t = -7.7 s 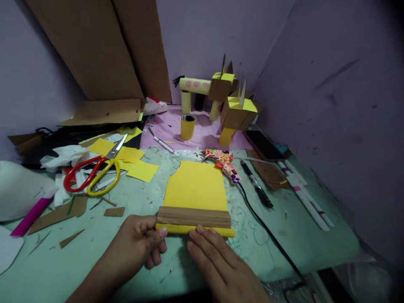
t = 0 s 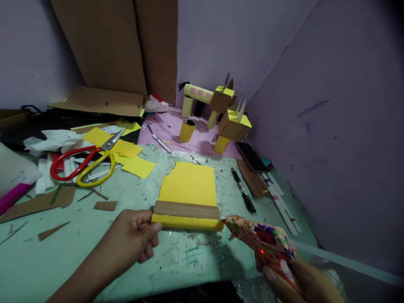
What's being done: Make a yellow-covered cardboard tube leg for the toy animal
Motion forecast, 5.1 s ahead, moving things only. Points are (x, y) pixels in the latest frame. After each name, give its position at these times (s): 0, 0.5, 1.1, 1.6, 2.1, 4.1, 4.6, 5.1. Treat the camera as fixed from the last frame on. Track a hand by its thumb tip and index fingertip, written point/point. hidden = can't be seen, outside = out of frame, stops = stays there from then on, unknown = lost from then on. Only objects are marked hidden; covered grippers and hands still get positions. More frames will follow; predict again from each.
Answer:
colorful patterned hot glue gun: hidden hidden (267, 205) (222, 166) (216, 165) stops

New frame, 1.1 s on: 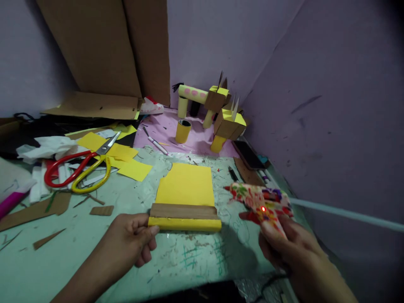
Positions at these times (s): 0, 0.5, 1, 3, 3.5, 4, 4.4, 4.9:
cardboard tube with yellow paper cover: (185, 215) (184, 214) (185, 215) hidden hidden (189, 213) (190, 214) (192, 210)
colorful patterned hot glue gun: (263, 203) (219, 165) (213, 165) stops
right hand: (259, 219)/(256, 238) (219, 170)/(218, 174) (222, 215)/(227, 188) (228, 216)/(225, 199) (230, 205)/(221, 200) (211, 226)/(214, 198) (206, 239)/(212, 190) (208, 226)/(214, 185)

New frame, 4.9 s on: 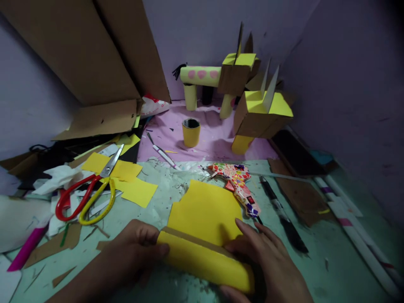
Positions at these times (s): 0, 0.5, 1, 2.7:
cardboard tube with yellow paper cover: (205, 255) (206, 253) (207, 248) (212, 239)
left hand: (174, 245)/(162, 266) (161, 243)/(154, 224) (190, 273)/(198, 264) (218, 255)/(219, 248)
right hand: (231, 274)/(235, 221) (232, 274)/(236, 218) (230, 270)/(238, 212) (233, 259)/(228, 247)

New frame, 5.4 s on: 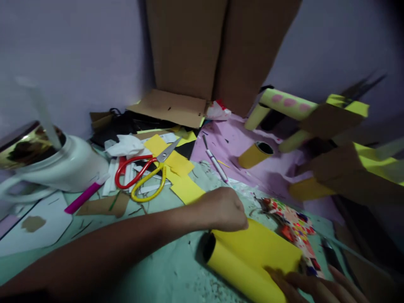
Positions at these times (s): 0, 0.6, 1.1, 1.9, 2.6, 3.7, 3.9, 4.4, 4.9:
cardboard tube with yellow paper cover: hidden hidden hidden (264, 276) (280, 288) outside outside outside outside
left hand: (242, 225)/(238, 229) (234, 230)/(234, 231) (234, 227)/(230, 227) (270, 275)/(275, 239) (252, 283)/(268, 268) (261, 301)/(280, 289) outside/(281, 285) (235, 285)/(288, 297) outside

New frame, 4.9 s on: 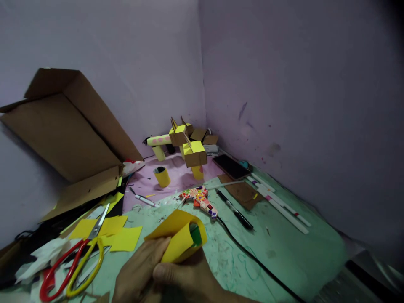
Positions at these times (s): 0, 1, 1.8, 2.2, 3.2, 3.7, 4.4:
cardboard tube with yellow paper cover: (180, 238) (191, 225) (184, 233) (188, 242) (172, 259) (180, 246) (177, 244)
left hand: (165, 270)/(170, 243) (137, 256)/(139, 251) (170, 267)/(164, 243) (167, 275)/(174, 251) unknown
right hand: (151, 283)/(158, 252) (191, 210)/(195, 203) (177, 230)/(184, 215) (175, 253)/(180, 229) (153, 273)/(160, 242) (155, 246)/(165, 234) (154, 242)/(163, 230)

